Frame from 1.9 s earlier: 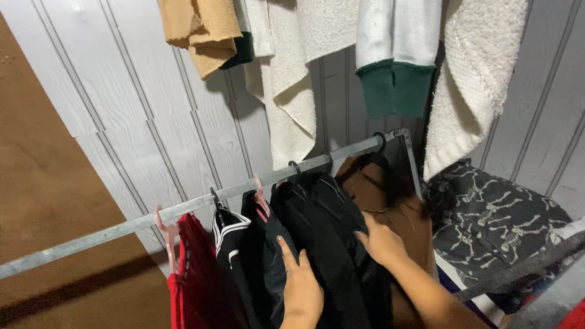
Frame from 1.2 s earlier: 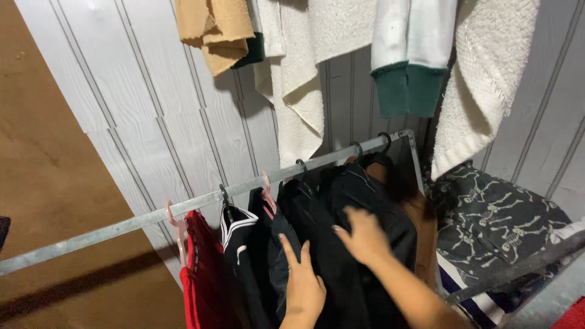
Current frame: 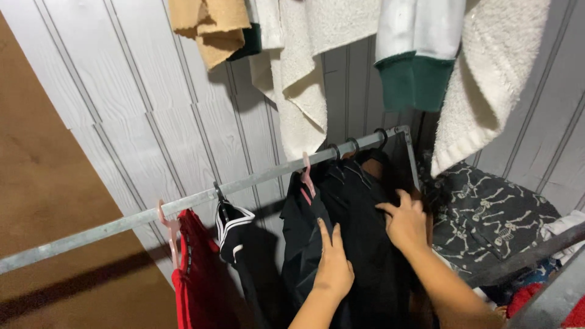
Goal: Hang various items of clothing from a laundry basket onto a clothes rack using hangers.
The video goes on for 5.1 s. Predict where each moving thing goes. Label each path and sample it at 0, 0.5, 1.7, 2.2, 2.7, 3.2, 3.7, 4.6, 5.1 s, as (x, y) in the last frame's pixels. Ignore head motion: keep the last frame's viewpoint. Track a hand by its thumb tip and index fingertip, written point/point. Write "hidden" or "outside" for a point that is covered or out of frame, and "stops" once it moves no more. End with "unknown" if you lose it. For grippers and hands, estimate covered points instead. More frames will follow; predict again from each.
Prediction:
red T-shirt on a pink hanger: (201, 280) (201, 280) (201, 280) (204, 286) (235, 309) (247, 327) stops
black polo with white-striped collar on a hanger: (251, 270) (251, 270) (283, 270) (298, 278) stops
dark shirt on a pink hanger: (306, 247) (308, 246) (339, 250) (335, 251) stops
black garment on a black hanger: (379, 215) (383, 214) (393, 310) stops
left hand: (343, 265)/(334, 224) (343, 263)/(340, 224) (302, 253)/(280, 226) (213, 288)/(172, 264) (254, 262)/(233, 235) outside/(330, 323) outside outside outside
right hand: (386, 213)/(380, 203) (390, 213)/(383, 200) (353, 232)/(355, 225) (352, 253)/(353, 236) (370, 286)/(367, 264) outside outside outside outside

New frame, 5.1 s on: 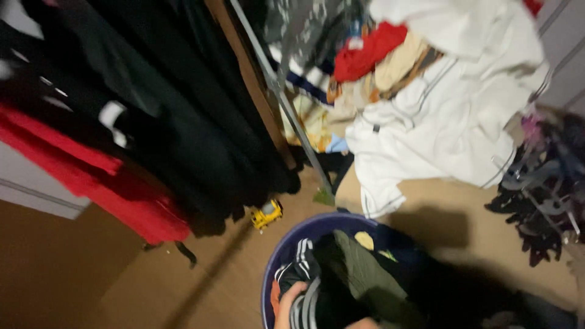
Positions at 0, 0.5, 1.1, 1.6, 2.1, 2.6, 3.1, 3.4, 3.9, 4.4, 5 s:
black garment with white-striped trim: (315, 292) (317, 322) outside hidden outside outside outside outside outside outside outside
left hand: (303, 295)/(304, 282) (279, 270)/(243, 252) (280, 238)/(273, 201) (390, 204)/(396, 207) (363, 222)/(333, 152) (215, 102)/(213, 87) (175, 101)/(191, 76) (266, 217)/(275, 171) (252, 156)/(274, 158) (257, 156)/(265, 89) (251, 156)/(268, 124)
right hand: (346, 313)/(346, 302) (348, 275)/(343, 256) (488, 212)/(493, 203) unknown

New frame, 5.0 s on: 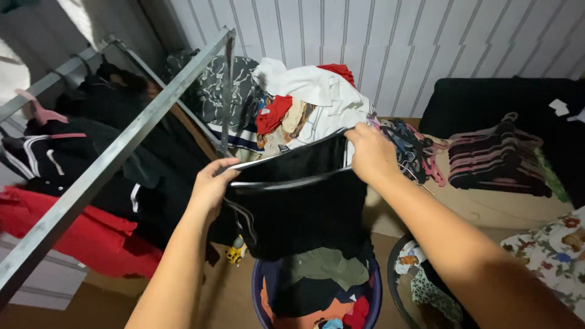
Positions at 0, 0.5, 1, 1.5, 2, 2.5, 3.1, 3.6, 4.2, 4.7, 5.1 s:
black garment with white-striped trim: (297, 206) (328, 182) (346, 151) (344, 147) (339, 158) (333, 162) (312, 174) (292, 197) (294, 222) (252, 239) (266, 237)
silver metal hanger: hidden hidden (399, 154) (391, 185) (390, 187) (389, 187) (386, 147) (385, 168) (342, 114) (276, 115) (349, 132)
left hand: (236, 172)/(238, 160) (284, 153)/(287, 153) (330, 131)/(332, 130) (328, 136)/(329, 135) (318, 145)/(319, 144) (312, 151)/(314, 149) (288, 144)/(283, 143) (277, 134)/(270, 134) (270, 141)/(258, 144) (190, 166)/(185, 164) (237, 168)/(230, 165)
right hand: (359, 145)/(346, 134) (370, 154)/(363, 147) (414, 152)/(411, 147) (401, 188)/(404, 183) (400, 191)/(400, 185) (396, 189)/(397, 186) (393, 149)/(391, 144) (393, 164)/(386, 159) (344, 150)/(370, 129) (330, 181)/(326, 175) (252, 206)/(242, 189)

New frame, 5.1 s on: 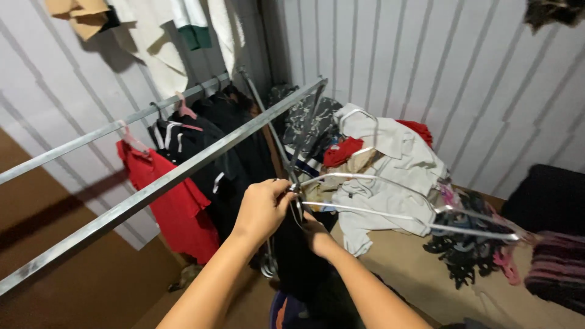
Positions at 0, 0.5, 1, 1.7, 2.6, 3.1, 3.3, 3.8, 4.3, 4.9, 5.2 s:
red T-shirt on a pink hanger: (172, 206) (172, 206) (172, 206) (172, 206) (172, 206) (149, 180) (154, 183) (138, 183) (125, 181) (144, 182) (146, 185)
black garment with white-striped trim: (297, 256) (303, 262) (332, 245) (337, 249) (289, 257) (250, 227) (248, 223) (248, 223) (203, 197) (204, 190) (207, 192)
silver metal hanger: (379, 192) (331, 208) (315, 198) (343, 184) (256, 214) (219, 184) (221, 175) (218, 182) (149, 141) (145, 134) (154, 137)
left hand: (292, 192)/(288, 189) (259, 213)/(260, 206) (264, 209)/(267, 202) (269, 179)/(264, 169) (203, 230)/(197, 225) (182, 165)/(163, 166) (185, 176)/(174, 175) (161, 172)/(156, 174) (138, 186)/(134, 168) (159, 172)/(142, 169) (153, 175)/(153, 170)
right hand: (296, 228)/(293, 211) (356, 240)/(352, 235) (422, 199)/(411, 191) (366, 187)/(361, 189) (275, 225)/(263, 222) (233, 198)/(230, 199) (235, 185)/(231, 183) (233, 189)/(228, 188) (162, 155)/(155, 146) (156, 141)/(152, 135) (165, 145)/(160, 140)

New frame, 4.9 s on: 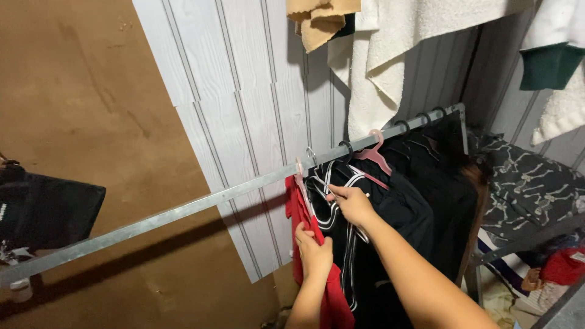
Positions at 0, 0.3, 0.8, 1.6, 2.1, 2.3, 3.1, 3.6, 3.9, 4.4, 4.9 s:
red T-shirt on a pink hanger: (313, 256) (312, 259) (292, 271) outside stops
black garment with white-striped trim: (347, 251) (348, 253) (343, 261) (312, 261) stops
silver metal hanger: (322, 183) (327, 186) (326, 195) hidden hidden hidden hidden hidden hidden hidden hidden
left hand: (325, 238)/(306, 226) (316, 237)/(315, 228) (299, 250)/(285, 245) (443, 319)/(435, 285) outside outside outside outside outside outside outside
right hand: (334, 196)/(329, 185) (339, 201)/(332, 191) (336, 229)/(334, 199) outside/(559, 328) outside outside outside outside outside outside outside

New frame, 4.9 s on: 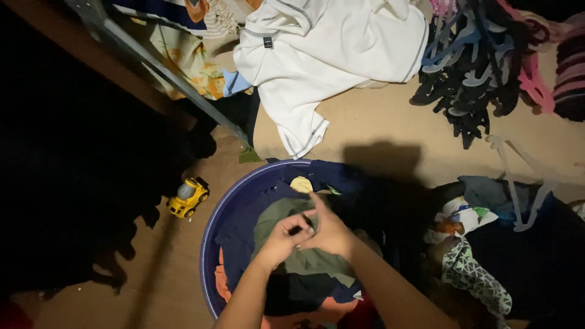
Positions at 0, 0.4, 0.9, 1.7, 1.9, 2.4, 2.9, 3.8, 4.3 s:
olive green garment: (306, 242) (312, 251) (321, 281) hidden hidden hidden hidden outside outside
left hand: (308, 231)/(304, 231) (305, 268)/(296, 246) (259, 293)/(279, 268) unknown
right hand: (301, 245)/(310, 195) (316, 230)/(312, 223) (345, 229)/(349, 224) unknown

